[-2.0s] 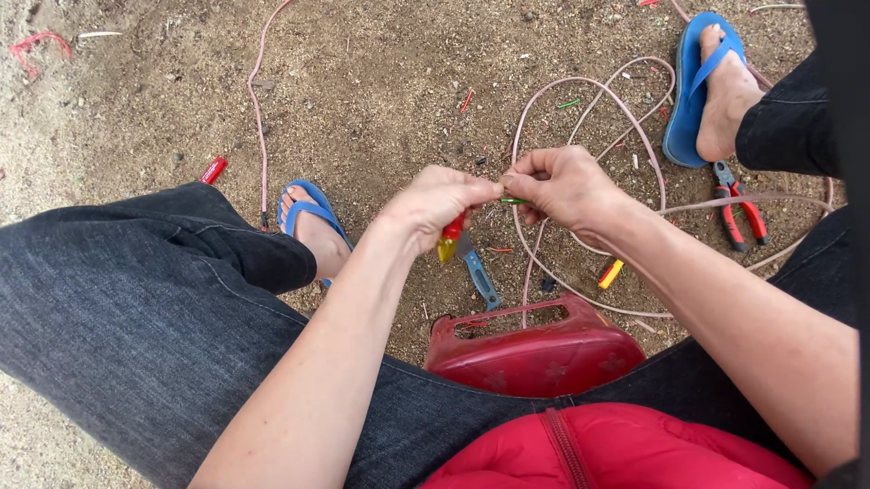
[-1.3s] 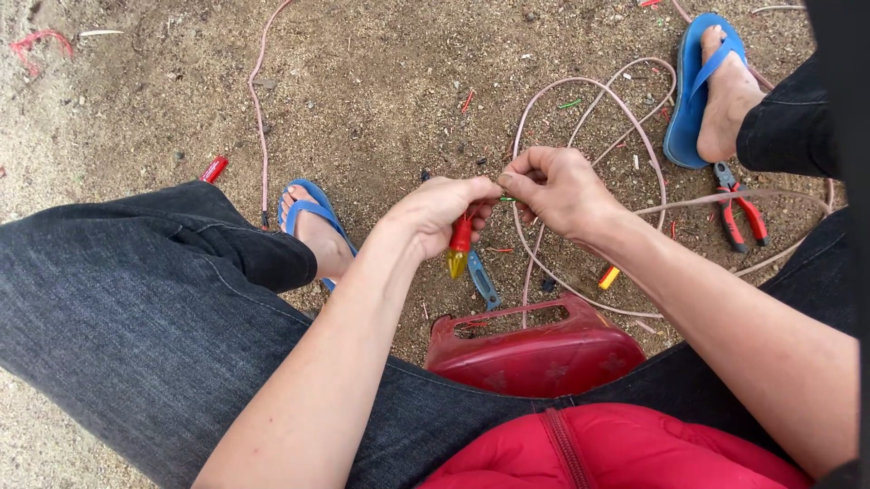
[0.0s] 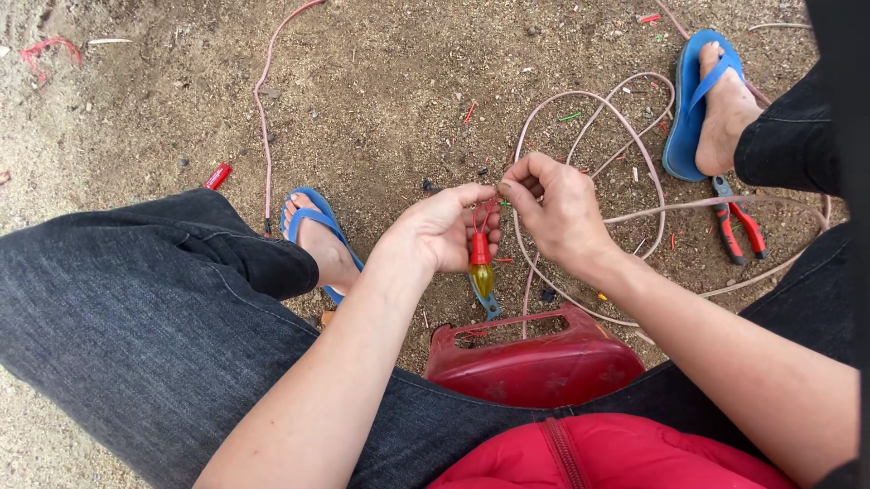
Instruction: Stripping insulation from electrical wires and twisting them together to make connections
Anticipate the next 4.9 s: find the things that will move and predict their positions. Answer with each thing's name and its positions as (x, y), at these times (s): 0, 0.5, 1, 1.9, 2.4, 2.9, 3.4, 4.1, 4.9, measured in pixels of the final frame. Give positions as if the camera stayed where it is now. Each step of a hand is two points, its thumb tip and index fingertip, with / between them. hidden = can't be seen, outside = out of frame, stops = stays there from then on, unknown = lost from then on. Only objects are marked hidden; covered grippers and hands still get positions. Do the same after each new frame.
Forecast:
small yellow bulb in red socket with wire leads: (480, 254) (487, 250) (483, 238) (475, 253) (470, 240) (473, 249) (494, 214) (475, 223) (447, 231)
long pink electrical cable: (644, 212) (650, 225) (661, 206) (648, 213) (659, 230) (648, 215) (653, 216) (664, 220) (653, 209)
left hand: (499, 189)/(499, 212) (499, 185)/(496, 201) (502, 189)/(496, 195) (486, 194)/(484, 202) (501, 195)/(497, 202) (501, 194)/(492, 201) (509, 174)/(504, 173) (503, 204)/(508, 165) (497, 192)/(494, 189)
right hand: (505, 183)/(505, 184) (507, 181)/(509, 185) (504, 187)/(508, 192) (508, 200)/(495, 195) (514, 196)/(511, 197) (513, 196)/(509, 198) (521, 178)/(518, 176) (521, 167)/(522, 165) (509, 188)/(503, 185)

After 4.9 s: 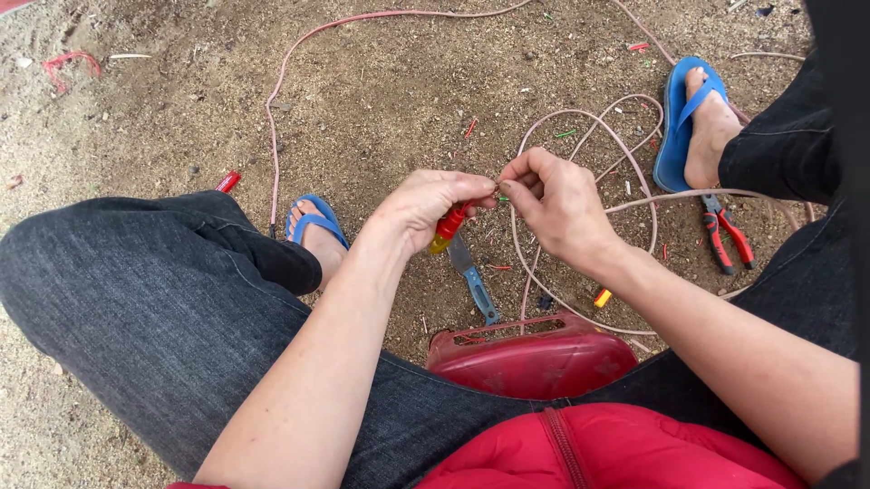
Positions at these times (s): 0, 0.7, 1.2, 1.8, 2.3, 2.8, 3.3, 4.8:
long pink electrical cable: (642, 201) (644, 203) (654, 217) (651, 208) (642, 204) (636, 199) (636, 198) (636, 188)
left hand: (498, 187)/(494, 186) (498, 191)/(491, 168) (490, 192)/(488, 164) (483, 202)/(489, 168) (481, 200)/(492, 167) (482, 194)/(487, 167) (488, 193)/(488, 168) (486, 198)/(488, 184)
right hand: (509, 184)/(503, 180) (508, 192)/(506, 184) (507, 203)/(505, 200) (506, 205)/(502, 194) (504, 205)/(500, 197) (502, 200)/(498, 200) (499, 198)/(502, 206) (506, 189)/(499, 189)

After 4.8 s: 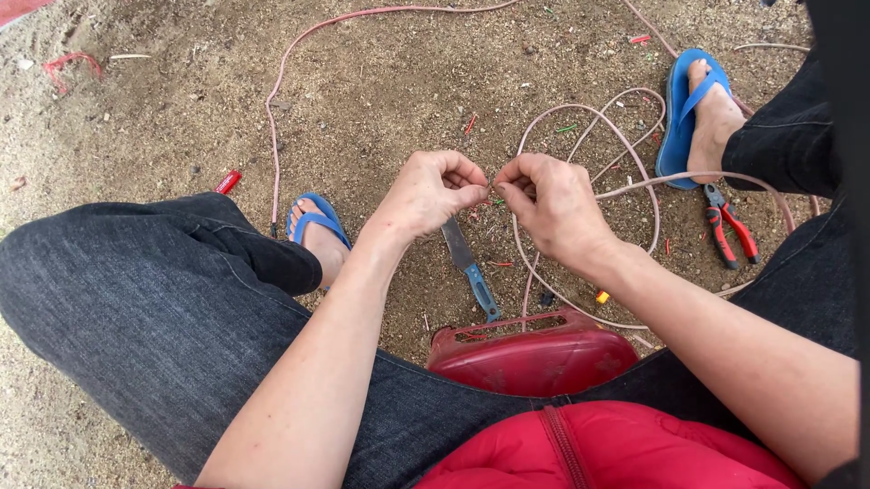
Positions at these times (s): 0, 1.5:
right hand: (505, 187)/(498, 186) (506, 185)/(498, 164)

